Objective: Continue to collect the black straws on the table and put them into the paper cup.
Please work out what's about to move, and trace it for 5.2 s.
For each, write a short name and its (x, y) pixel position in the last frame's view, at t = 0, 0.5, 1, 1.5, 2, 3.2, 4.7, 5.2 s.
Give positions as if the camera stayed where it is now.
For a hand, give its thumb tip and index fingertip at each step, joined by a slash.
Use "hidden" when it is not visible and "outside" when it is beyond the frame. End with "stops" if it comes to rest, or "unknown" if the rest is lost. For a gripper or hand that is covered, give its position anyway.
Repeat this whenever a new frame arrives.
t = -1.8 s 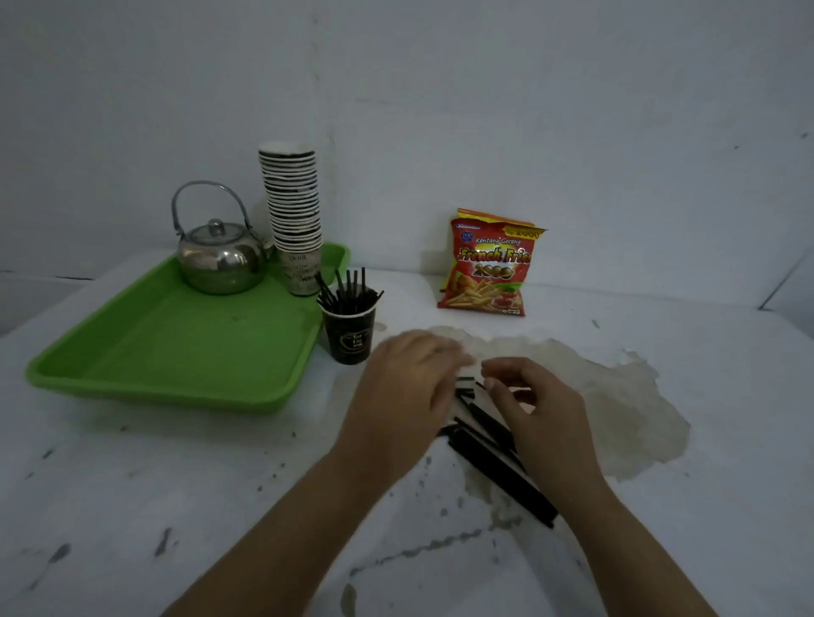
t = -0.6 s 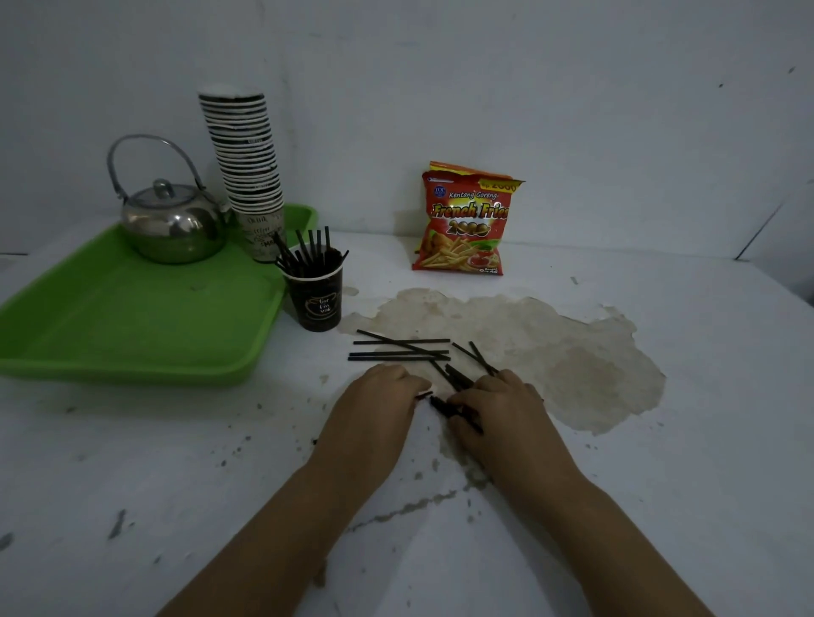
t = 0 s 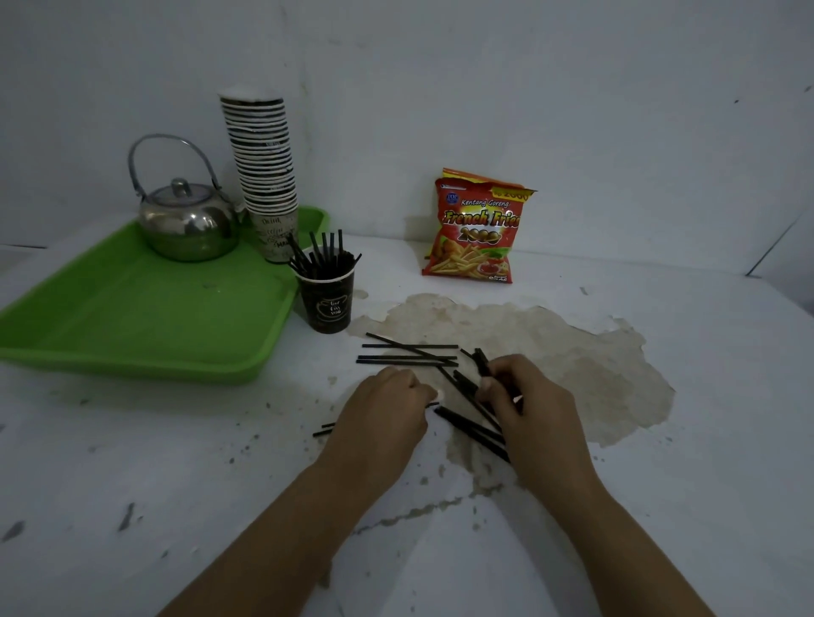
bunch of black straws: (378, 417) (422, 364) (430, 350) (437, 355) (358, 296) hidden hidden hidden
bunch of black straws: (499, 384) (492, 380) (470, 394) (469, 396) (449, 316) hidden hidden hidden
bunch of black straws: hidden hidden hidden hidden hidden hidden (454, 415) (469, 400)
bunch of black straws: hidden hidden hidden hidden hidden hidden (486, 400) (494, 374)
left hand: (422, 390)/(445, 367) (436, 351)/(454, 322) (440, 353)/(450, 313) (450, 364)/(454, 332) (360, 273)/(355, 246) (315, 231)/(319, 188) (465, 419)/(454, 416) (453, 397)/(477, 379)
right hand: (483, 376)/(476, 376) (483, 365)/(504, 319) (464, 382)/(462, 342) (466, 381)/(466, 344) (464, 302)/(476, 269) (357, 225)/(338, 207) (491, 395)/(479, 383) (496, 376)/(489, 385)

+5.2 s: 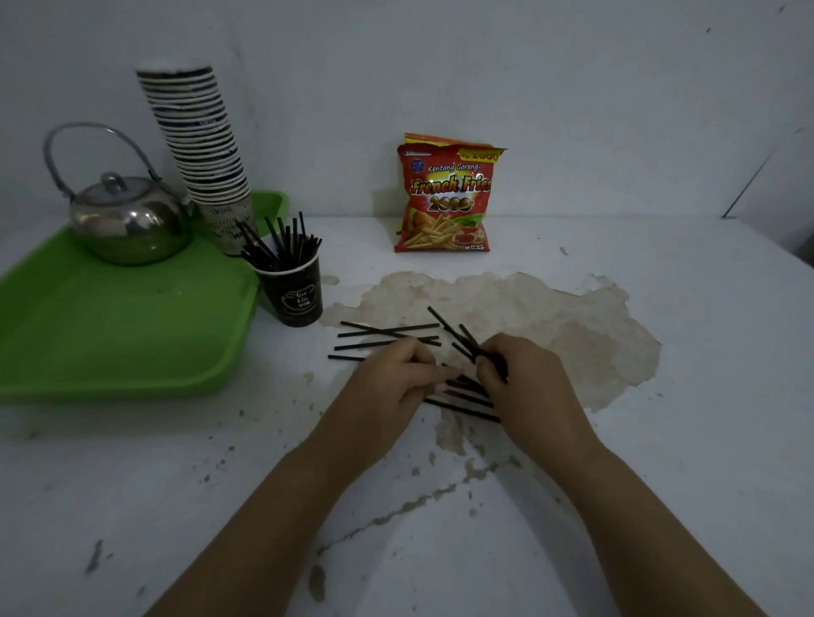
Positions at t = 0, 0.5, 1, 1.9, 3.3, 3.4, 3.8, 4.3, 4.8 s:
bunch of black straws: (454, 382) (447, 359) (430, 348) (391, 314) hidden hidden hidden hidden hidden
bunch of black straws: (478, 351) (512, 321) (511, 326) (496, 340) hidden hidden hidden hidden hidden
bunch of black straws: hidden hidden hidden hidden hidden hidden (489, 362) (489, 362) (473, 372)
left hand: (437, 380)/(461, 359) (418, 350)/(429, 336) (397, 318)/(403, 299) (374, 301)/(377, 280) (243, 192)/(249, 159) (254, 200)/(265, 167) (410, 338)/(431, 319) (384, 361)/(394, 351) (374, 366)/(391, 368)
right hand: (481, 353)/(474, 363) (510, 312)/(496, 299) (504, 313)/(474, 324) (501, 302)/(472, 306) (291, 150)/(286, 162) (315, 170)/(307, 175) (468, 315)/(458, 307) (481, 358)/(488, 332) (470, 368)/(465, 343)

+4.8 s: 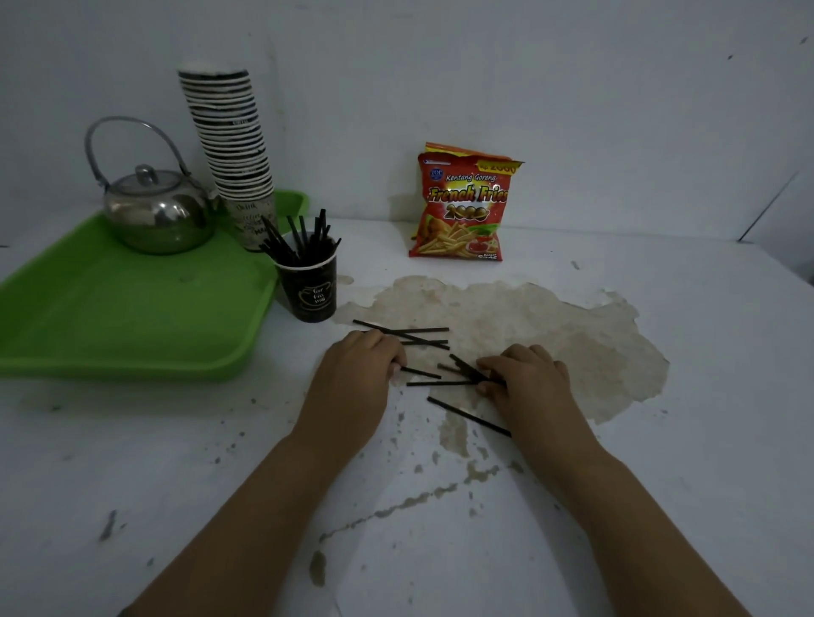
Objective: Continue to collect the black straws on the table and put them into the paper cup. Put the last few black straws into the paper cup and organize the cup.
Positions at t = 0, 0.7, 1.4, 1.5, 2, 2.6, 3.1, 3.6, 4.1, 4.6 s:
bunch of black straws: (410, 370) (483, 407) (488, 430) (485, 424) (455, 338) (425, 347) (370, 290) (257, 160) (294, 206) hidden
bunch of black straws: (481, 375) (519, 322) (548, 313) (546, 314) (515, 326) (490, 367) (464, 327) (288, 137) (287, 191) hidden
left hand: (383, 365)/(400, 368) (461, 407)/(490, 393) (451, 424)/(481, 430) (446, 418)/(477, 425) (445, 345)/(464, 307) (436, 340)/(447, 309) (378, 278)/(391, 259) (258, 130)/(241, 65) (291, 199)/(300, 175) (348, 268)/(372, 239)
right hand: (477, 373)/(473, 349) (532, 341)/(516, 332) (539, 325)/(532, 299) (534, 325)/(527, 301) (506, 332)/(499, 315) (490, 335)/(469, 313) (460, 305)/(439, 301) (324, 114)/(306, 113) (309, 178)/(300, 205) (425, 243)/(409, 233)

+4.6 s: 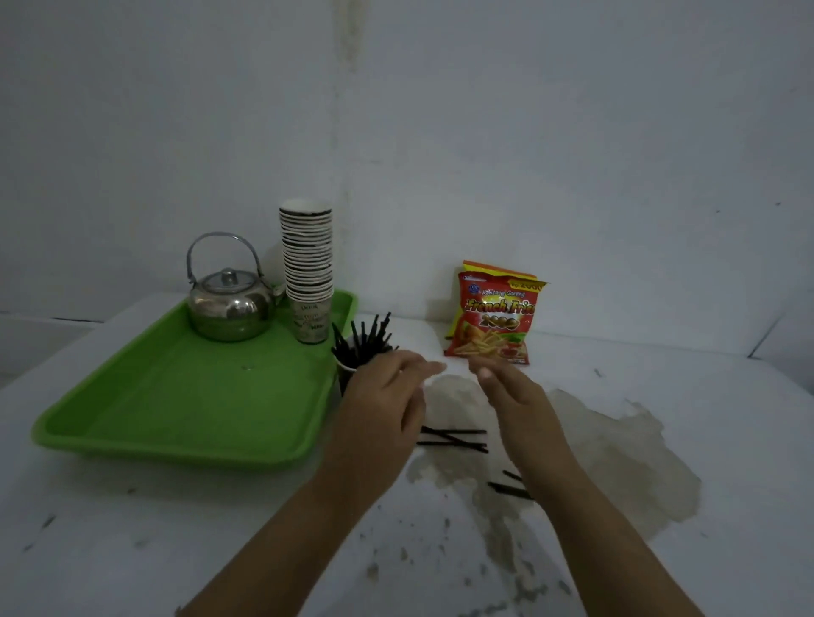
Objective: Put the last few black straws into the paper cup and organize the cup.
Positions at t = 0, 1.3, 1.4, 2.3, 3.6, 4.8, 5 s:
bunch of black straws: (449, 438) (449, 438) (459, 443) (464, 463) (485, 479) (353, 286) (353, 292)
bunch of black straws: (516, 490) (527, 493) (526, 492) (538, 450) (518, 475) (399, 295) (393, 298)
left hand: (417, 382)/(439, 359) (460, 456)/(473, 426) (461, 458)/(474, 431) (456, 476)/(479, 472) (471, 450)/(493, 430) (360, 273)/(356, 210) (362, 282)/(357, 225)
right hand: (481, 362)/(464, 351) (515, 476)/(507, 452) (511, 478)/(502, 462) (541, 452)/(524, 444) (524, 457)/(525, 421) (412, 274)/(417, 240) (400, 286)/(407, 255)

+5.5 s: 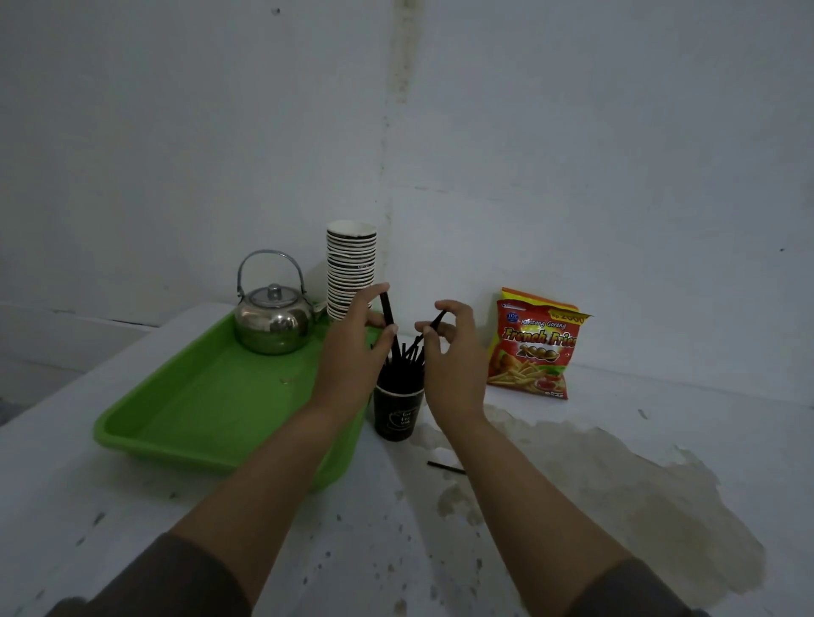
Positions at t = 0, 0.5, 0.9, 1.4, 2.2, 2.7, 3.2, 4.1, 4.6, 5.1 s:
black paper cup: (397, 412) (397, 412) (397, 412) (397, 412) (397, 412) (397, 412) (397, 412) (397, 412) (412, 402) (424, 392)
bunch of black straws: (390, 324) (402, 340) hidden hidden hidden hidden hidden hidden hidden hidden
single black straw: (449, 468) (449, 468) (449, 468) (449, 468) (480, 480) (471, 501) (493, 478) (365, 360) hidden hidden
single black straw: (596, 569) (596, 569) (596, 569) (596, 569) (596, 569) (575, 554) (526, 489) (423, 353) hidden hidden
left hand: (394, 324)/(389, 280) (404, 344)/(412, 314) (392, 358)/(408, 326) (461, 417)/(489, 392) (505, 491)/(516, 467) (511, 493)/(522, 489) (507, 473)/(516, 468) (351, 350)/(348, 338) (396, 372)/(374, 335) (424, 387)/(395, 351)
right hand: (430, 325)/(436, 305) (419, 337)/(413, 308) (428, 334)/(418, 316) (515, 406)/(496, 397) (562, 532)/(547, 499) (552, 531)/(535, 513) (554, 518)/(541, 514) (463, 342)/(468, 334) (410, 383)/(439, 349) (430, 399)/(440, 360)

